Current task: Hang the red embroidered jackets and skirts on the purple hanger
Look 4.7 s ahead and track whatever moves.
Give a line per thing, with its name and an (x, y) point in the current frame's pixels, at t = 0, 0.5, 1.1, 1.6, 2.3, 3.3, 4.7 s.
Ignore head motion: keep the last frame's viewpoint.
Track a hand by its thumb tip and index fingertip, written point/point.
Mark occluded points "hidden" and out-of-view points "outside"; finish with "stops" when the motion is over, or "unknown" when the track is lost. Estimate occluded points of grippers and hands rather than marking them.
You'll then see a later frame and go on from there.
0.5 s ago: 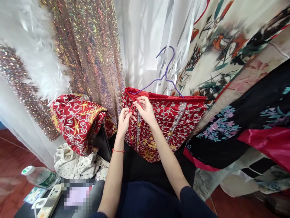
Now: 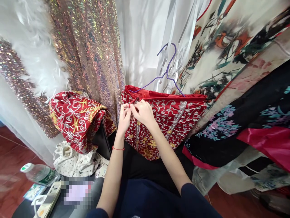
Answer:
left hand: (132, 107)/(129, 107) (134, 104)/(133, 105) (129, 101)/(128, 103) unknown
right hand: (130, 105)/(134, 112) (137, 113)/(137, 107) (169, 103)/(165, 107) (137, 101)/(139, 99) (147, 92)/(144, 97) (148, 113)/(149, 106) (153, 94)/(151, 95)

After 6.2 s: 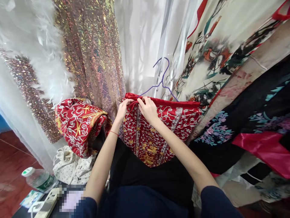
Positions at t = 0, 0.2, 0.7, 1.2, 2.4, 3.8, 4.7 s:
red embroidered skirt: (157, 130) (156, 131) (158, 130) (159, 130) (158, 130) (159, 126) (150, 138)
left hand: (131, 101)/(134, 103) (135, 104)/(136, 104) (132, 103)/(133, 103) (141, 101)/(138, 102) (137, 106)/(135, 106) (127, 95)/(128, 95) (93, 131)/(87, 120)
right hand: (140, 104)/(138, 100) (139, 103)/(136, 101) (140, 104)/(140, 101) (143, 104)/(143, 104) (144, 108)/(145, 107) (191, 101)/(187, 103) (123, 111)/(121, 108)

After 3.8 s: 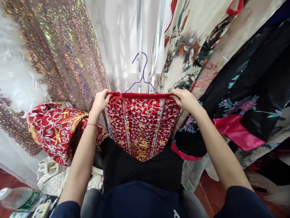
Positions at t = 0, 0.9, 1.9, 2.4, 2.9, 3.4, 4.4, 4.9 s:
red embroidered skirt: (142, 124) (147, 129) stops
red and gold embroidered jacket: (57, 130) (48, 134) (49, 142) (77, 139) (94, 137) (94, 142) (89, 144) (83, 128)
left hand: (110, 95)/(111, 95) (74, 138)/(65, 127) (20, 155)/(27, 140) (80, 140)/(65, 132) (85, 145)/(93, 146) (78, 130)/(86, 128) (80, 139)/(78, 150) (76, 108)/(75, 117)
right hand: (171, 96)/(168, 97) (106, 112)/(104, 109) (65, 116)/(48, 106) (78, 101)/(72, 99) (97, 93)/(110, 94) (98, 123)/(98, 115) (105, 114)/(104, 112) (79, 96)/(79, 96)

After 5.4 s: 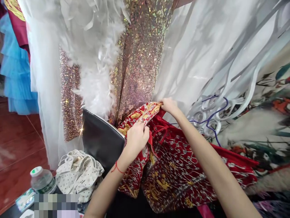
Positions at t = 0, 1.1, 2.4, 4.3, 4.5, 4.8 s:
red embroidered skirt: (186, 170) (197, 166) (207, 185) (216, 200) (216, 200) (222, 205)
red and gold embroidered jacket: (136, 139) (168, 145) (158, 150) (213, 141) (208, 143) (180, 143)
left hand: (145, 125)/(147, 132) (187, 108)/(187, 111) (182, 164)/(174, 156) (151, 121)/(149, 122) (168, 149)/(167, 153) (208, 164)/(196, 152)
right hand: (166, 103)/(161, 104) (224, 132)/(223, 140) (222, 145)/(217, 148) outside outside (285, 187)/(272, 184)

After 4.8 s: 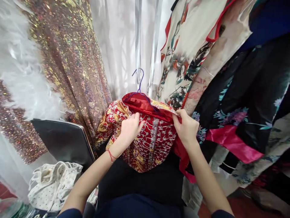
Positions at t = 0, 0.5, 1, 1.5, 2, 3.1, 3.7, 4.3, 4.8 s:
red embroidered skirt: (147, 139) (155, 136) (142, 132) stops
red and gold embroidered jacket: (125, 115) (135, 116) (132, 122) (131, 122) (136, 126) (145, 128) (141, 129) (141, 125) (141, 124)
left hand: (144, 121)/(139, 117) (164, 109)/(162, 110) (156, 128)/(156, 124) (168, 146)/(162, 133) (155, 138)/(157, 134) (137, 136)/(136, 141) (127, 132)/(124, 132) (143, 138)/(143, 136) (134, 146)/(134, 148)
right hand: (173, 113)/(173, 116) (191, 102)/(189, 109) (165, 131)/(162, 135) (156, 130)/(158, 133) (164, 109)/(162, 115) (180, 128)/(184, 136) (155, 133)/(150, 121) (149, 121)/(149, 108) (142, 148)/(141, 148)

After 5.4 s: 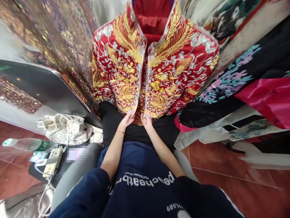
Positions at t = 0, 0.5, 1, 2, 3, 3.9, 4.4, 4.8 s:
right hand: (143, 112)/(145, 113) (140, 114)/(142, 114) (137, 115)/(139, 116) (138, 115)/(140, 114) (138, 113)/(137, 115) (138, 114)/(139, 115) (138, 113)/(138, 116) (135, 115)/(136, 121)

